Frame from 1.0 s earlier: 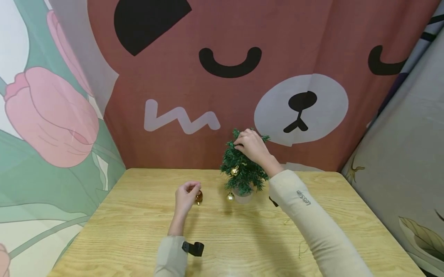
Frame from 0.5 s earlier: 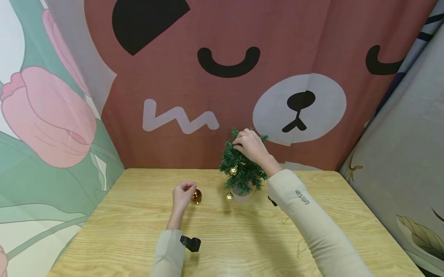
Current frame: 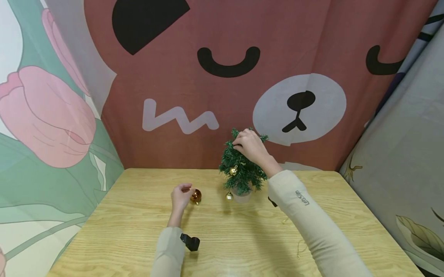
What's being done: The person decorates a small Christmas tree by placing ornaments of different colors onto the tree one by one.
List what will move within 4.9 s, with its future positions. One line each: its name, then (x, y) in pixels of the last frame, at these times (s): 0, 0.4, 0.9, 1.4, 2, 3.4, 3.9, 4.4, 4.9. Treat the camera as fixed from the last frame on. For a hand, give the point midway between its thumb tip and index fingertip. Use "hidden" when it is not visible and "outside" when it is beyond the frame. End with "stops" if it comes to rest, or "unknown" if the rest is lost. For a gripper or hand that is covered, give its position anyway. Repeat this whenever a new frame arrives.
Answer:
shiny copper-gold ball ornament: (196, 196) (196, 196) (195, 196) (196, 196) (196, 194) (200, 184) (202, 179) (204, 173) (208, 168)
left hand: (195, 188) (195, 191) (197, 192) (198, 194) (197, 194) (199, 185) (202, 180) (203, 174) (208, 168)

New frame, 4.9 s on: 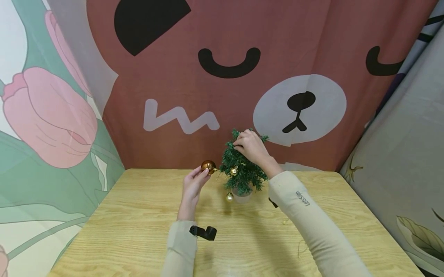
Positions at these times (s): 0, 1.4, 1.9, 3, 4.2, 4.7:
shiny copper-gold ball ornament: (208, 168) (216, 158) (217, 156) (219, 154) stops
left hand: (208, 168) (217, 158) (217, 154) (222, 154) stops

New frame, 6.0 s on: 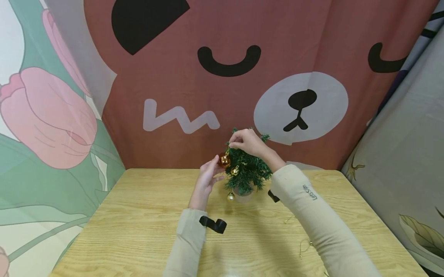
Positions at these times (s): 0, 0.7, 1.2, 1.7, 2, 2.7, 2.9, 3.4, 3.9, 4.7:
left hand: (222, 158) (232, 147) (229, 146) (227, 142) (228, 142) (229, 144) (229, 145) (229, 144) (228, 145) (228, 154)

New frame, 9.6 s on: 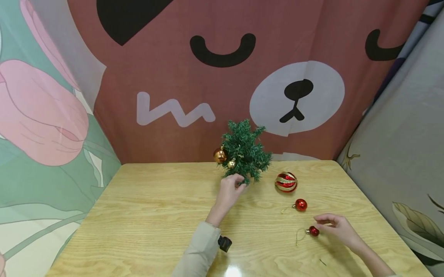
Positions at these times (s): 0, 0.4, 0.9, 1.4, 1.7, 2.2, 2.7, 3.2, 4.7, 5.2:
small dark red ball ornament: (314, 231) (314, 231) (313, 231) (312, 228) (308, 221) (302, 218) (292, 214) (283, 209) (266, 195) (263, 192)
right hand: (319, 223) (316, 226) (315, 228) (313, 229) (310, 222) (305, 217) (294, 213) (286, 209) (270, 194) (268, 192)

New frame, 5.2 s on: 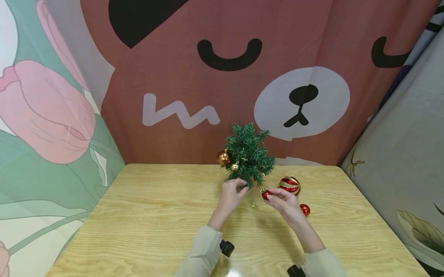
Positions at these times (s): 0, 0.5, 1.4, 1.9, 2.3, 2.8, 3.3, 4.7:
small dark red ball ornament: (266, 195) (262, 191) (257, 186) (257, 186) (259, 189) (259, 192) (256, 195) (251, 200)
right hand: (271, 195) (266, 190) (262, 185) (261, 185) (263, 186) (262, 190) (258, 193) (253, 198)

